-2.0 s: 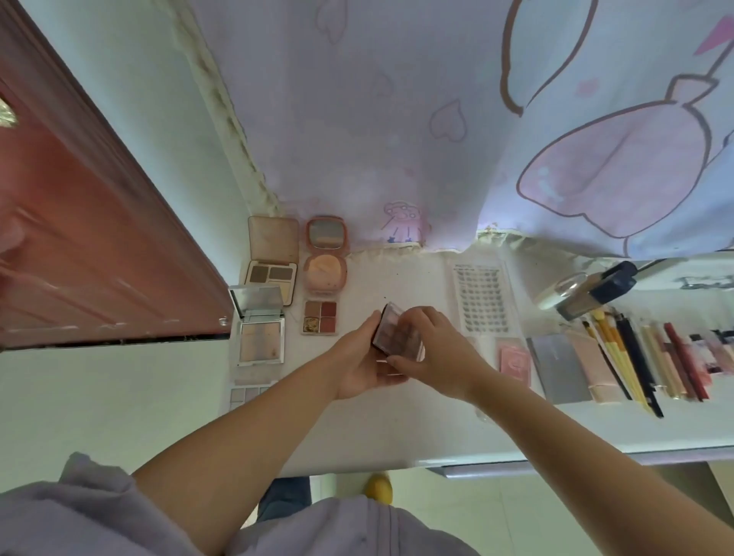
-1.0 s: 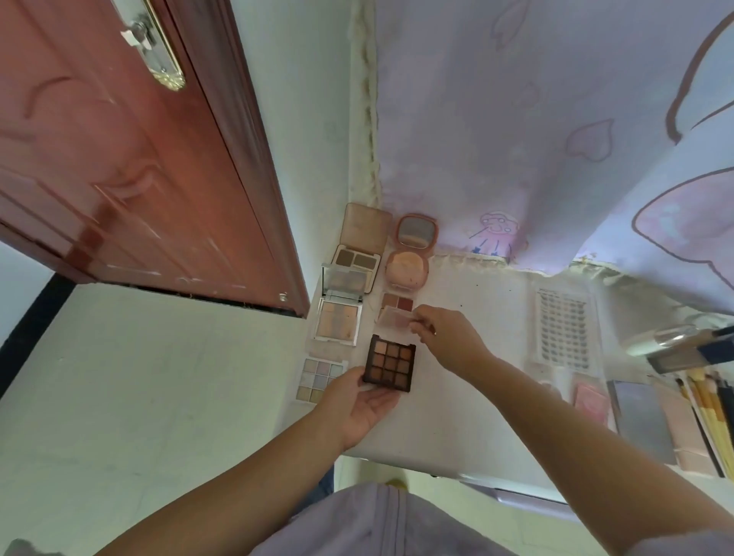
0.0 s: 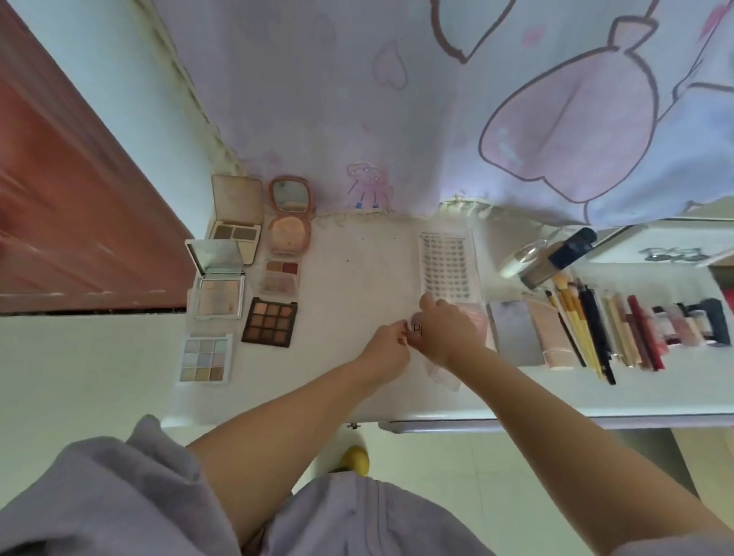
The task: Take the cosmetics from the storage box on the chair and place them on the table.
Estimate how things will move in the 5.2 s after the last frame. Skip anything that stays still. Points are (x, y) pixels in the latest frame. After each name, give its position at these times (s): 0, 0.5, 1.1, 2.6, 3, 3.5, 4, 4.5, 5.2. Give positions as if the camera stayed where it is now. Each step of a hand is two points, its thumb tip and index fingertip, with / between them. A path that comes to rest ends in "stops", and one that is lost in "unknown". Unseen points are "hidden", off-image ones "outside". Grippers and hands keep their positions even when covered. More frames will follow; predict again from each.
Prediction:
round three-shade concealer pot: (414, 334) (327, 362) (257, 385) (249, 372) stops
round lid with black lettering: (415, 330) (334, 361) (301, 369) (288, 370) stops
small clear square compact with white powder: (443, 374) (443, 374) (443, 374) (426, 347) (389, 315) (336, 249) (323, 244) stops
false eyelash tray: (446, 267) (446, 267) (446, 267) (446, 267) (446, 267) (446, 267) (446, 267) (431, 261) (417, 260)
clear eyelash box lid: (446, 265) (446, 265) (446, 265) (446, 265) (446, 265) (446, 265) (446, 265) (430, 262) (406, 265)
left hand: (395, 347)/(415, 343) (351, 370)/(341, 346) (279, 395)/(274, 355) (414, 332)/(443, 350) (373, 299)/(405, 311) (335, 260)/(334, 253) (345, 252)/(327, 244) (444, 256)/(411, 246) (423, 238)/(419, 241)
right hand: (403, 326)/(421, 312) (324, 348)/(332, 354) (298, 383)/(313, 350) (423, 362)/(424, 340) (407, 282)/(400, 287) (351, 221)/(340, 218) (366, 221)/(361, 218) (462, 240)/(463, 231) (421, 238)/(405, 227)

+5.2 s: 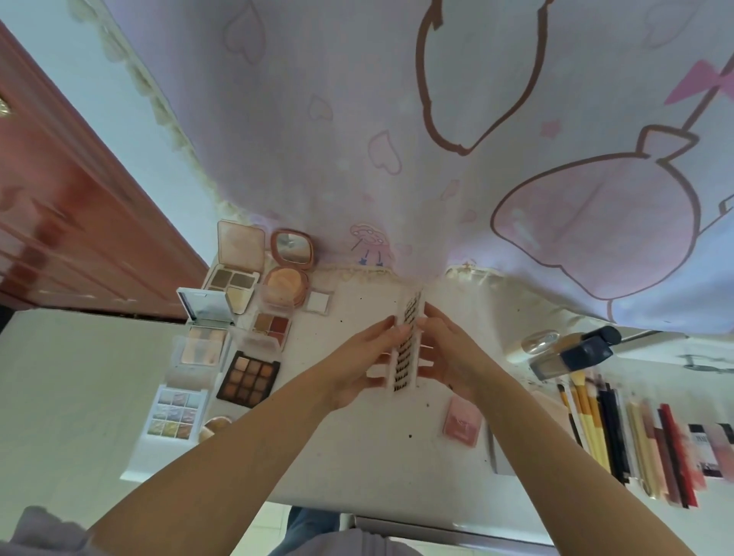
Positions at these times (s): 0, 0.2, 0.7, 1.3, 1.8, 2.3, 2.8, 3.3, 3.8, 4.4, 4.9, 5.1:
false eyelash tray: (406, 342) (429, 330) (376, 308) stops
clear eyelash box lid: (398, 339) (374, 330) (315, 270) (298, 271) (287, 283) stops
pink blush compact: (462, 421) (462, 421) (462, 421) (462, 421) (462, 421) (422, 429) (345, 420) (298, 381) stops
silver rectangular powder compact: (500, 455) (500, 455) (500, 455) (500, 455) (500, 455) (500, 455) (500, 455) (500, 455) (500, 455) (513, 458) (457, 477) (463, 441)
left hand: (411, 324)/(412, 318) (379, 305)/(388, 307) (316, 272)/(325, 277) (299, 266)/(298, 253) (423, 359)/(434, 344) (418, 404)/(437, 428) (329, 398)/(364, 418) (290, 401)/(294, 395) (359, 414)/(367, 413) (483, 427)/(502, 427) (456, 398)/(445, 423) (427, 369)/(441, 383)
right hand: (411, 320)/(401, 300) (451, 308)/(425, 309) (415, 304)/(403, 284) (412, 300)/(414, 285) (467, 380)/(457, 373) (414, 440)/(419, 412) (368, 370)/(358, 379) (320, 349)/(314, 351) (439, 369)/(428, 360) (504, 433)/(526, 408) (464, 436)/(447, 372) (474, 394)/(467, 372)

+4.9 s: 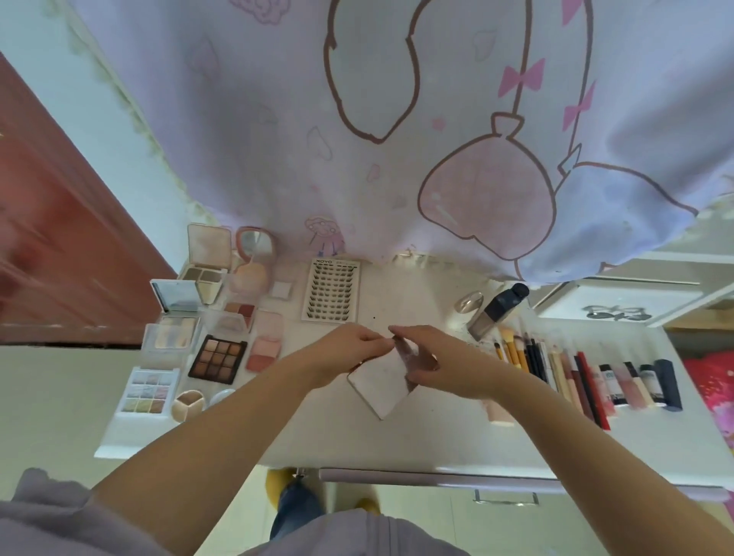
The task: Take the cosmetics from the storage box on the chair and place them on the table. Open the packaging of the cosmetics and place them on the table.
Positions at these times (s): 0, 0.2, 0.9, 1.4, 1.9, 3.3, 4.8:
silver rectangular powder compact: (384, 378) (388, 350) (377, 338) (361, 347) (334, 367) (309, 352) (309, 352)
peach cosmetic tube: (495, 406) (495, 406) (495, 406) (495, 406) hidden (467, 376) (270, 400)
peach tube cap: (500, 416) (500, 416) (500, 416) (500, 416) hidden hidden (301, 404)
left hand: (394, 341)/(386, 363) (368, 319)/(381, 330) (369, 324)/(377, 310) (345, 328)/(358, 313) (321, 390)/(325, 385) (466, 396)/(484, 388) (269, 397)/(263, 392)
right hand: (403, 372)/(387, 323) (407, 334)/(402, 320) (370, 346)/(379, 322) (370, 327)/(359, 312) (355, 327)/(352, 332) (479, 404)/(478, 379) (299, 398)/(306, 394)

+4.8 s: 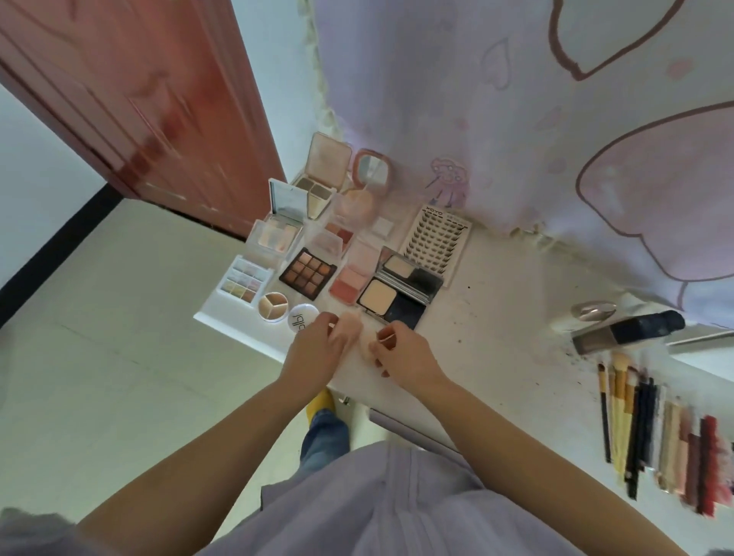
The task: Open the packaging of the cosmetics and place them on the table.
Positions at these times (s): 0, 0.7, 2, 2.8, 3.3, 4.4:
peach cosmetic tube: (345, 330) (340, 345) stops
white oval cosmetic bottle: (570, 319) hidden (588, 341) (594, 366) (493, 312) (491, 238)
shiny metallic bottle cap: (594, 311) hidden (629, 350) (645, 368) (581, 326) (499, 262)
left hand: (345, 326)/(339, 320) (488, 333)/(501, 310) (603, 365)/(596, 323) (617, 373)/(605, 370) (499, 296)/(499, 305) (497, 263)/(490, 242)
right hand: (371, 338)/(378, 336) (580, 296)/(571, 277) (632, 312)/(596, 335) (638, 347)/(624, 359) (596, 309)/(585, 300) (572, 261)/(563, 252)

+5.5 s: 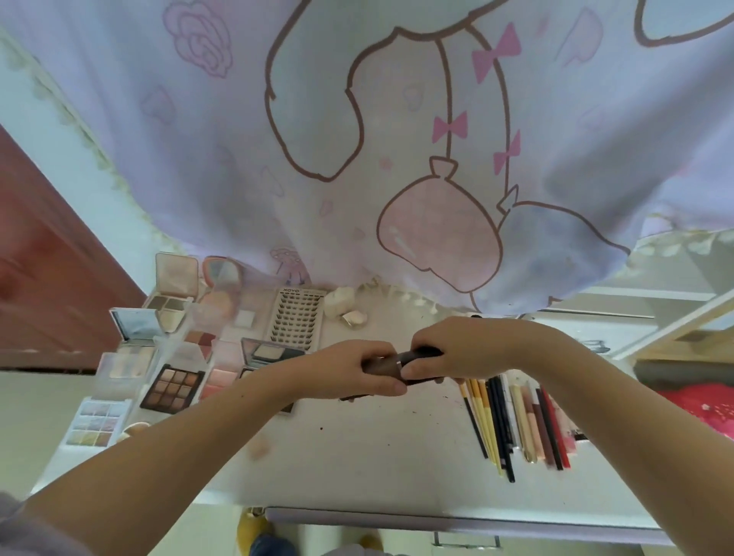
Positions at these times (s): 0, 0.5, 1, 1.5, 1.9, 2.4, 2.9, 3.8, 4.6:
square foundation pump bottle: (382, 368) (348, 335) (339, 318) stops
black square cap: (422, 363) (410, 322) (376, 334) (354, 328) stops
rounded beige foundation bottle: hidden hidden (459, 338) (459, 338) (459, 338) (439, 339) (432, 334) (410, 336) (387, 326)
round black cap with applicator wand: (473, 325) (473, 325) (473, 325) (473, 325) (472, 326) (462, 331) (472, 310) (447, 327) (493, 326)
left hand: (407, 385)/(396, 377) (361, 340)/(362, 333) (346, 328)/(337, 313) (340, 330)/(327, 302) (439, 336)/(438, 312) (457, 355)/(443, 343) (465, 325)/(451, 342) (433, 345)/(422, 344) (405, 335)/(405, 327)
right hand: (398, 368)/(421, 371) (401, 322)/(396, 323) (374, 338)/(381, 326) (354, 333)/(366, 316) (471, 316)/(478, 307) (462, 312)/(464, 325) (457, 286)/(465, 307) (444, 318)/(451, 329) (496, 336)/(482, 333)

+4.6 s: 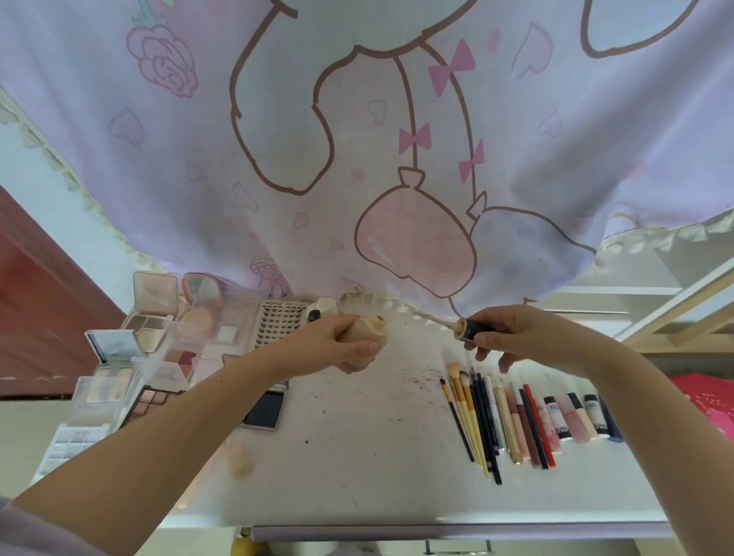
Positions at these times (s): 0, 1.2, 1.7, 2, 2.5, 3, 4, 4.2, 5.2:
rounded beige foundation bottle: (365, 335) (375, 321) stops
round black cap with applicator wand: (468, 330) (393, 328) stops
thin black-handled makeup brush: (458, 421) (458, 421) (458, 421) (445, 433) (339, 452) (303, 440) (298, 424) stops
slim yellow makeup brush: (466, 424) (466, 424) (466, 424) (466, 429) (385, 404) (322, 405) (321, 414) stops
yellow makeup brush with orange bristles: (468, 415) (468, 415) (468, 415) (468, 415) (468, 415) (468, 415) (434, 418) (386, 426) (332, 408)
yellow makeup brush with dark bristles: (476, 420) (476, 420) (476, 420) (476, 420) (476, 420) (476, 420) (468, 427) (421, 419) (348, 407)
left hand: (382, 344)/(382, 335) (377, 321)/(367, 304) (442, 386)/(439, 389) (446, 388)/(432, 381) (345, 414)/(335, 422) (304, 402)/(293, 404) (435, 390)/(430, 384) (389, 399)/(384, 396) (452, 397)/(440, 403)
right hand: (471, 340)/(458, 338) (398, 342)/(406, 325) (466, 392)/(459, 390) (456, 389)/(461, 383) (382, 403)/(387, 407) (321, 403)/(331, 408) (456, 388)/(465, 393) (412, 382)/(423, 388) (486, 390)/(485, 396)

